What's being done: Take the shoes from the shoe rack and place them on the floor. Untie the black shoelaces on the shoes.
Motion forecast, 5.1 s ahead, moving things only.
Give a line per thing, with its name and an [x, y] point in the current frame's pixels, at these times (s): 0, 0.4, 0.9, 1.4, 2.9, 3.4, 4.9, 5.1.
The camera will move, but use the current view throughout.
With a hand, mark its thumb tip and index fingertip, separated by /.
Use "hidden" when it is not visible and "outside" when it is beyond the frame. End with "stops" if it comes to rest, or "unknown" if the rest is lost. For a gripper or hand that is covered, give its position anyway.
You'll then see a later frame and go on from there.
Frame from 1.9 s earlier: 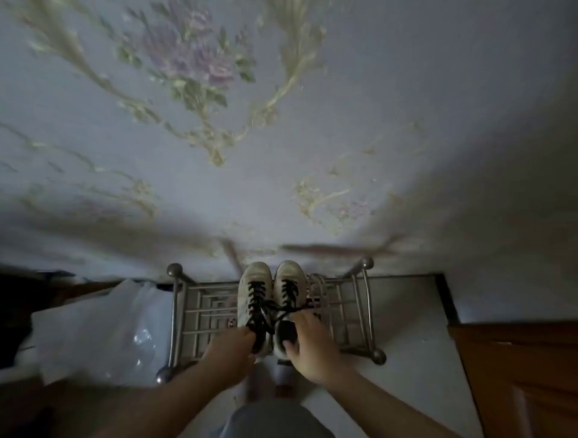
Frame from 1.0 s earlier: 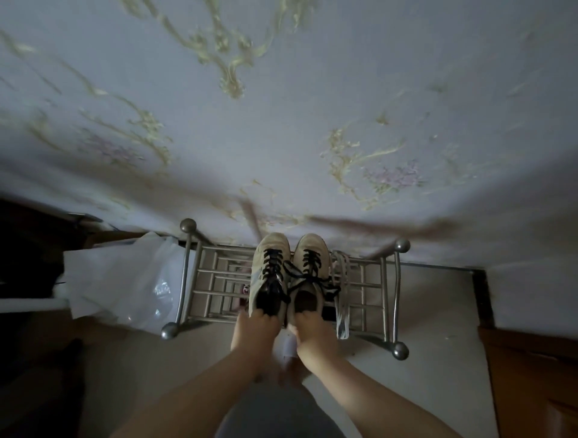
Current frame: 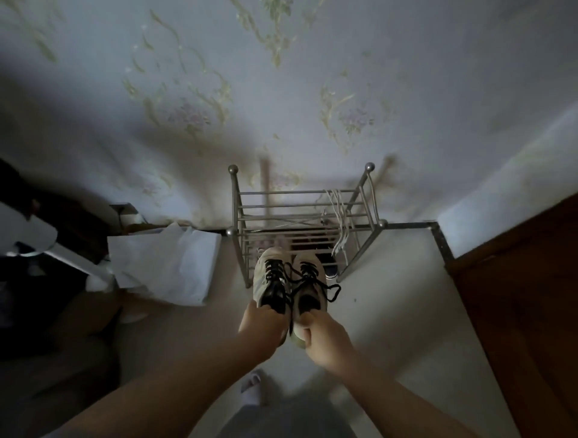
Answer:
white sneaker with black laces: [273, 289] [280, 398] outside outside outside outside outside outside
white sneaker with black laces: [309, 293] [321, 381] outside outside outside outside outside outside
black shoelace: [275, 275] [283, 380] outside outside outside outside outside outside
left hand: [271, 326]/[277, 323] outside outside outside outside outside outside outside
right hand: [312, 335]/[306, 333] outside outside outside outside outside outside outside

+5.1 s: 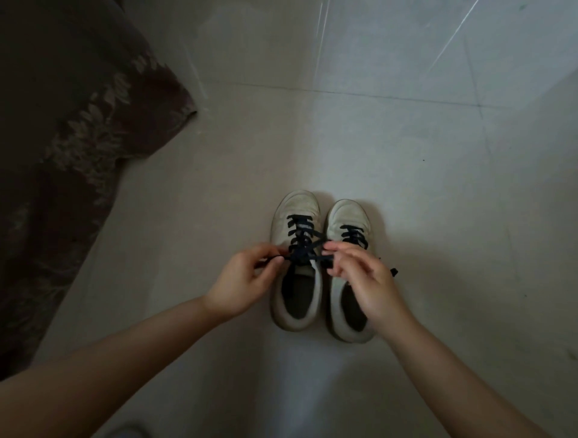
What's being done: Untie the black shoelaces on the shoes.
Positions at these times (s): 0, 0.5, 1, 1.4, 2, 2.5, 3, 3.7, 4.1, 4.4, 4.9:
white sneaker with black laces: [297, 258] [297, 258] [297, 258] [297, 258] [301, 275] [301, 275] [302, 275] [297, 277] [296, 276] [300, 278] [303, 274]
black shoelace: [302, 244] [305, 251] [305, 252] [306, 249] [304, 259] [302, 253] [299, 248] [298, 253] [298, 251] [303, 253] [306, 251]
left hand: [281, 257]/[287, 257] [209, 239]/[215, 253] [286, 268]/[285, 247] [297, 276]/[298, 267] [313, 287]/[302, 273] [256, 210]/[259, 222] [309, 282]/[291, 253] [285, 313]/[280, 287] [290, 291]/[280, 275] [291, 291]/[281, 277] [296, 284]/[288, 268]
right hand: [336, 256]/[328, 273] [348, 261]/[347, 270] [330, 274]/[334, 271] [319, 281]/[324, 274] [345, 257]/[352, 264] [383, 245]/[384, 252] [306, 261]/[297, 255] [296, 278]/[293, 271] [293, 269]/[299, 271] [294, 270]/[300, 269] [303, 251]/[320, 267]

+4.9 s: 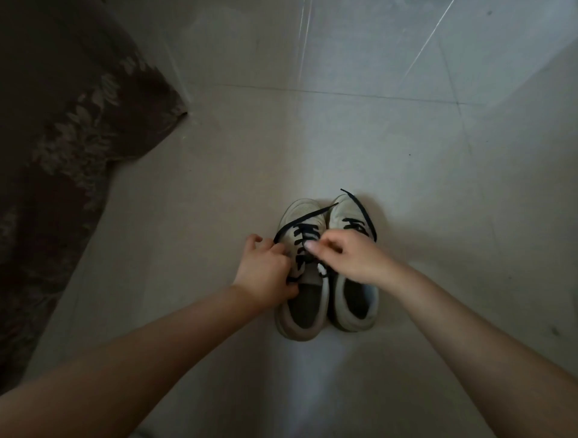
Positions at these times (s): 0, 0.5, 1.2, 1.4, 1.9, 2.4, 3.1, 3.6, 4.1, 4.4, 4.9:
left hand: [297, 277]/[288, 263] [296, 269]/[288, 257] [295, 285]/[282, 274] [296, 284]/[280, 276] [294, 286]/[280, 270] [299, 279]/[287, 272] [297, 281]/[299, 265] [306, 278]/[298, 267] [326, 274]/[315, 268] [320, 275]/[307, 279] [318, 277]/[306, 279]
right hand: [304, 243]/[320, 258] [338, 227]/[333, 235] [319, 217]/[317, 222] [334, 216]/[327, 223] [330, 182]/[328, 193] [300, 251]/[300, 248] [315, 247]/[314, 250] [329, 301]/[327, 285] [322, 267]/[327, 273] [324, 261]/[327, 261] [322, 259]/[328, 262]

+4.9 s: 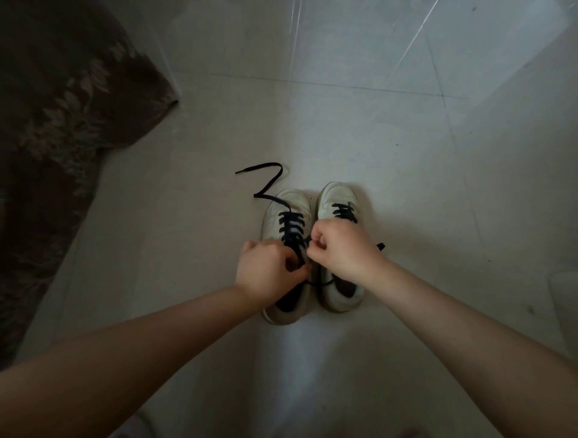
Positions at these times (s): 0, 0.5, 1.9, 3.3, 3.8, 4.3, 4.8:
left hand: [307, 258]/[295, 262] [280, 260]/[276, 247] [280, 262]/[279, 241] [279, 264]/[275, 245] [281, 266]/[270, 257] [281, 268]/[272, 261] [282, 278]/[275, 265]
right hand: [310, 241]/[317, 244] [312, 232]/[312, 239] [325, 219]/[325, 228] [340, 202]/[338, 212] [284, 239]/[278, 233] [283, 238]/[282, 241] [279, 248]/[281, 246]

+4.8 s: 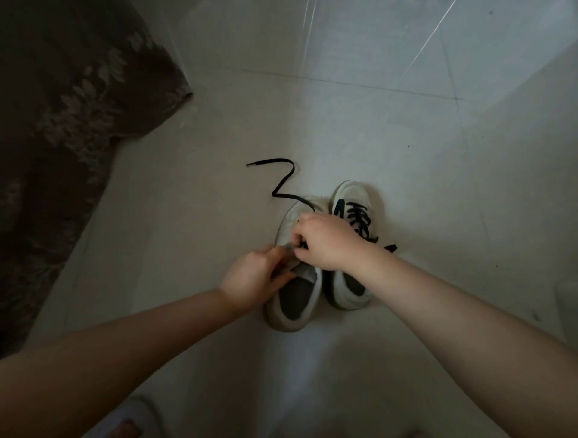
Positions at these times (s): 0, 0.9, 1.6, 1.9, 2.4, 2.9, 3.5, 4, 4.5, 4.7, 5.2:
black shoelace: [305, 223] [309, 234] [310, 234] [305, 234] [312, 234] [309, 238] [307, 234] [312, 237] [312, 235] [312, 235] [311, 231]
left hand: [291, 274]/[285, 261] [290, 269]/[279, 265] [297, 270]/[283, 269] [301, 270]/[284, 268] [298, 268]/[283, 268] [299, 269]/[284, 268] [302, 271]/[287, 269] [300, 273]/[285, 269] [328, 264]/[315, 267] [320, 268]/[308, 280] [328, 263]/[314, 269]
right hand: [289, 244]/[291, 242] [326, 216]/[324, 217] [339, 191]/[331, 192] [292, 239]/[278, 227] [336, 190]/[332, 186] [302, 223]/[296, 225] [303, 244]/[295, 244] [320, 169]/[318, 160] [327, 256]/[328, 266] [323, 250]/[323, 252] [317, 247]/[324, 252]

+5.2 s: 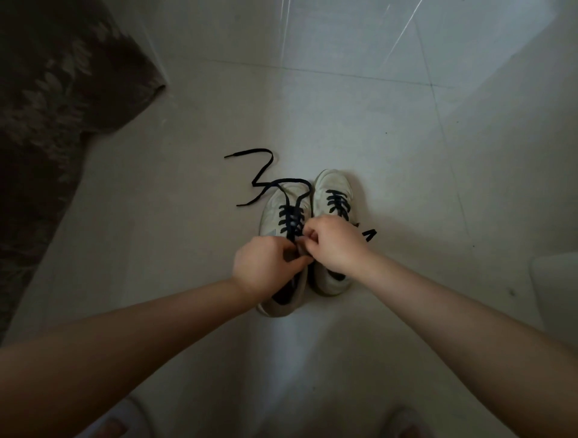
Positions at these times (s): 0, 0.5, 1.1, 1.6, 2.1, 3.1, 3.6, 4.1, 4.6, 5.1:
black shoelace: [291, 219] [286, 217] [290, 217] [288, 216] [288, 217] [277, 214] [280, 214] [280, 214] [280, 215] [270, 216]
left hand: [308, 249]/[294, 256] [290, 252]/[284, 256] [293, 250]/[288, 254] [296, 248]/[288, 254] [299, 251]/[292, 255] [290, 246]/[280, 253] [292, 247]/[281, 254] [295, 247]/[284, 254] [293, 247]/[282, 248] [276, 248]/[266, 241]
right hand: [297, 235]/[305, 239] [298, 217]/[300, 210] [316, 227]/[314, 213] [305, 225]/[312, 224] [301, 241]/[314, 254] [310, 207]/[312, 214] [293, 228]/[295, 235] [300, 206]/[321, 230] [308, 223]/[332, 236] [270, 221]/[268, 219]

